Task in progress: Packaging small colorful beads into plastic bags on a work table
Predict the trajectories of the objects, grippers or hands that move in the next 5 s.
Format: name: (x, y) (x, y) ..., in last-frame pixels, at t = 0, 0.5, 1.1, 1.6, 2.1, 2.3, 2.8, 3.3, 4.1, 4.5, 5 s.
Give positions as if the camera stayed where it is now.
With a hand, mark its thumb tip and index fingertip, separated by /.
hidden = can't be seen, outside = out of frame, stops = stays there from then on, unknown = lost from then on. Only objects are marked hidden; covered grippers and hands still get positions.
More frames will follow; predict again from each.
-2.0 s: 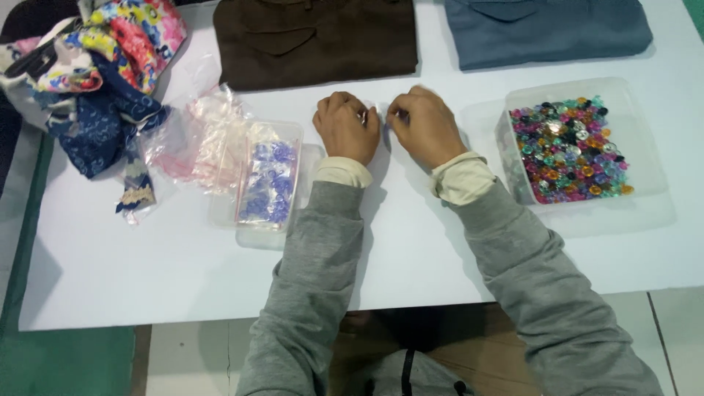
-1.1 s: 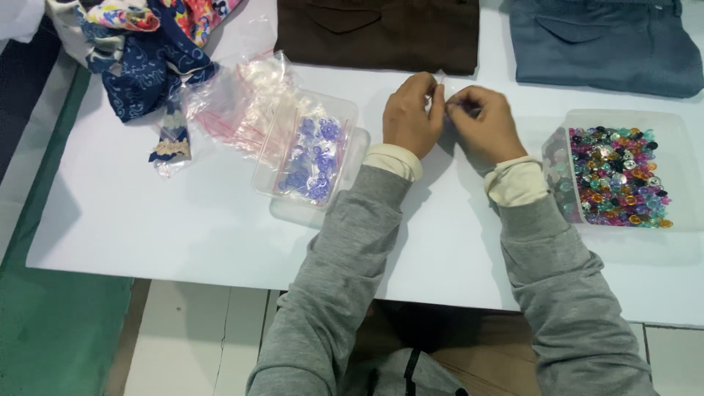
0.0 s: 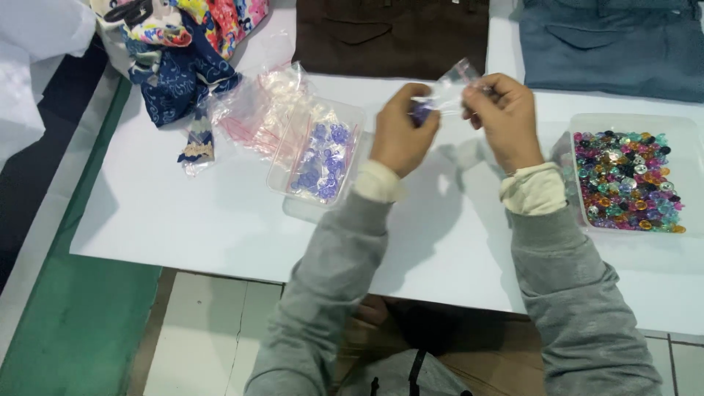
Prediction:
small clear bag of purple beads: (442, 97) (325, 110) (326, 125) (329, 139) stops
left hand: (434, 113)/(430, 94) (316, 121)/(302, 99) (313, 129)/(310, 113) (310, 146)/(314, 118) (309, 150)/(301, 123) (328, 146)/(318, 117) (538, 200)/(559, 178) (593, 209)/(605, 196) (589, 212)/(595, 216) (642, 220)/(652, 226) (588, 193)/(592, 190)
right hand: (463, 91)/(468, 93) (346, 115)/(355, 128) (346, 136)/(352, 130) (346, 145)/(349, 135) (343, 140)/(344, 123) (369, 134)/(371, 119) (599, 203)/(613, 220) (660, 226)/(639, 246) outside outside (663, 218)/(666, 180)

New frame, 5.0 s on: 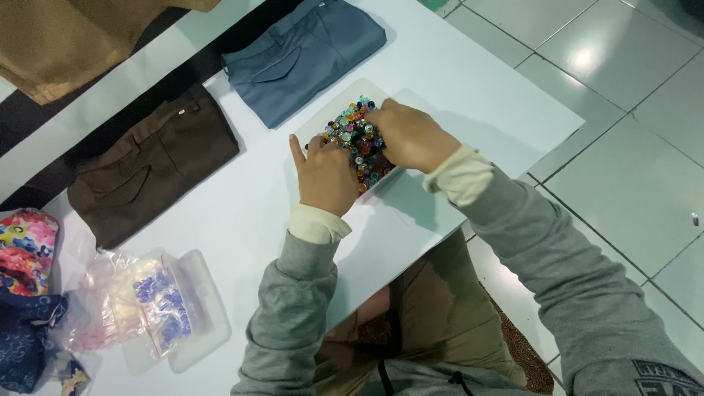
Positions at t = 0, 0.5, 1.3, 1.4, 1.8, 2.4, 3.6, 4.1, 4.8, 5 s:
purple button-like bead: hidden hidden hidden hidden hidden hidden hidden (257, 177) (227, 192) (227, 194)
purple button-like bead: hidden hidden hidden hidden hidden hidden hidden (268, 175) (229, 189) (232, 188)
left hand: (344, 169)/(346, 163) (362, 133)/(364, 133) (352, 166)/(350, 161) (343, 164)/(339, 157) (332, 167)/(336, 163) (333, 164)/(341, 143) (333, 132)/(330, 127) (263, 178)/(258, 169) (234, 197)/(230, 192) (232, 197)/(228, 193)
right hand: (391, 149)/(372, 125) (371, 131)/(356, 125) (387, 145)/(365, 149) (384, 134)/(367, 142) (372, 152)/(367, 158) (381, 137)/(365, 131) (337, 126)/(326, 121) (276, 181)/(266, 171) (237, 192)/(228, 187) (237, 191)/(228, 186)

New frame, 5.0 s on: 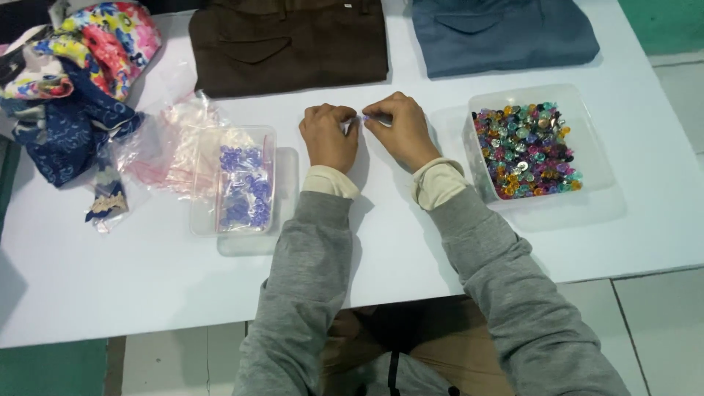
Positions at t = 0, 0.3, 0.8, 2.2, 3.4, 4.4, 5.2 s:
left hand: (355, 125)/(354, 118) (349, 130)/(349, 111) (354, 125)/(353, 116) (393, 232)/(383, 201) (471, 153)/(484, 155) (476, 142)/(489, 137) (477, 136)/(483, 137)
right hand: (368, 123)/(364, 112) (371, 124)/(366, 109) (368, 124)/(364, 110) (410, 239)/(404, 211) (565, 170)/(546, 152) (547, 156)/(537, 152) (554, 131)/(537, 132)

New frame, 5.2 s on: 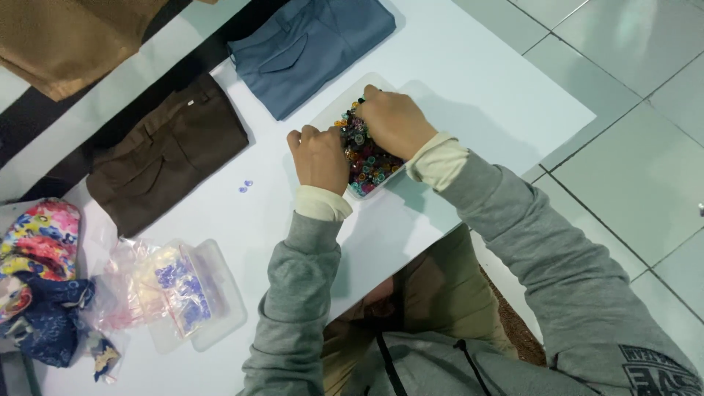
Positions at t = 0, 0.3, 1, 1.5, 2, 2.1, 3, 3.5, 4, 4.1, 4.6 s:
left hand: (329, 146)/(335, 143) (349, 160)/(354, 156) (360, 139)/(365, 131) (362, 140)/(355, 132) (344, 142)/(349, 120) (340, 144)/(343, 117) (356, 162)/(363, 160) (357, 159)/(359, 153) (340, 145)/(346, 134) (338, 145)/(343, 132) (319, 162)/(323, 149)
right hand: (377, 111)/(368, 117) (389, 107)/(370, 108) (385, 115)/(378, 115) (368, 117)/(356, 108) (360, 134)/(349, 120) (362, 129)/(352, 116) (392, 127)/(365, 129) (388, 127)/(382, 123) (375, 123)/(365, 114) (371, 125)/(359, 114) (364, 141)/(355, 123)

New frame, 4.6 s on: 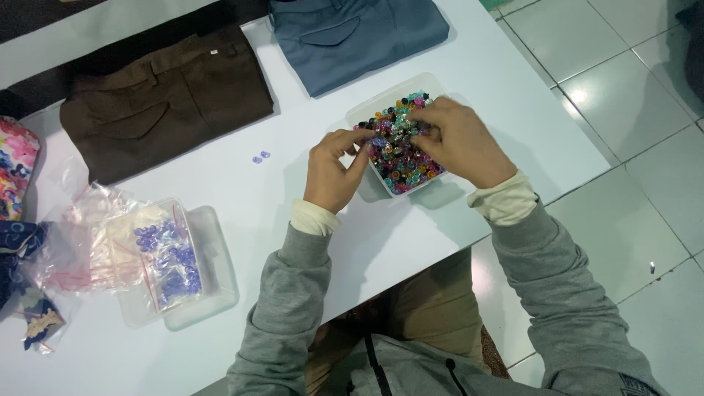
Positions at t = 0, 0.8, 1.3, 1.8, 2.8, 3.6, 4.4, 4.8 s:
purple button-like bead: hidden (370, 131) (324, 164) (267, 179) (259, 171) (263, 166) stops
purple button-like bead: hidden hidden (337, 166) (276, 177) (266, 167) stops
left hand: (368, 147)/(377, 134) (369, 137)/(375, 128) (322, 170)/(327, 158) (265, 183)/(265, 177) (260, 173)/(258, 169) (263, 181)/(254, 175) (352, 179)/(362, 167) (363, 147)/(370, 136)
right hand: (415, 137)/(409, 117) (409, 125)/(406, 121) (341, 174)/(332, 171) (281, 182)/(273, 178) (267, 172)/(263, 164) (281, 178)/(276, 161) (404, 179)/(394, 176) (387, 144)/(389, 146)

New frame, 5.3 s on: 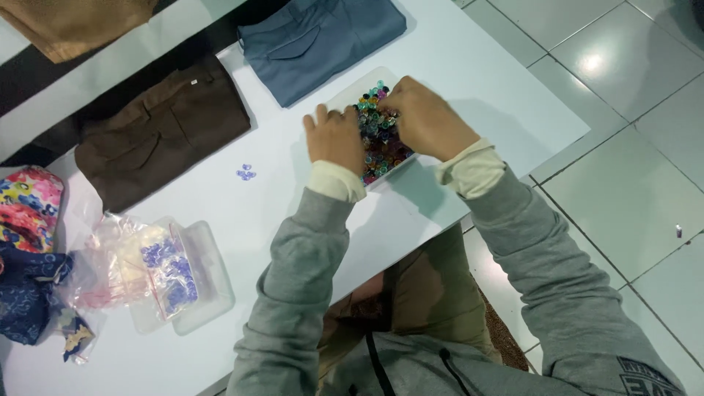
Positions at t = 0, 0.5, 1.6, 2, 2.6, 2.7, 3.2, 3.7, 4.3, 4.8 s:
left hand: (346, 134)/(350, 115) (373, 131)/(377, 129) (355, 134)/(363, 140) (361, 130)/(362, 131) (364, 121)/(368, 117) (379, 116)/(380, 102) (340, 130)/(338, 125) (343, 148)/(346, 134) (336, 144)/(338, 138) (335, 135)/(338, 134)
right hand: (403, 110)/(382, 108) (410, 104)/(391, 98) (416, 105)/(401, 92) (398, 110)/(391, 118) (386, 107)/(374, 100) (385, 102)/(375, 82) (368, 154)/(359, 150) (389, 118)/(362, 92) (369, 117)/(358, 111) (375, 108)/(370, 109)

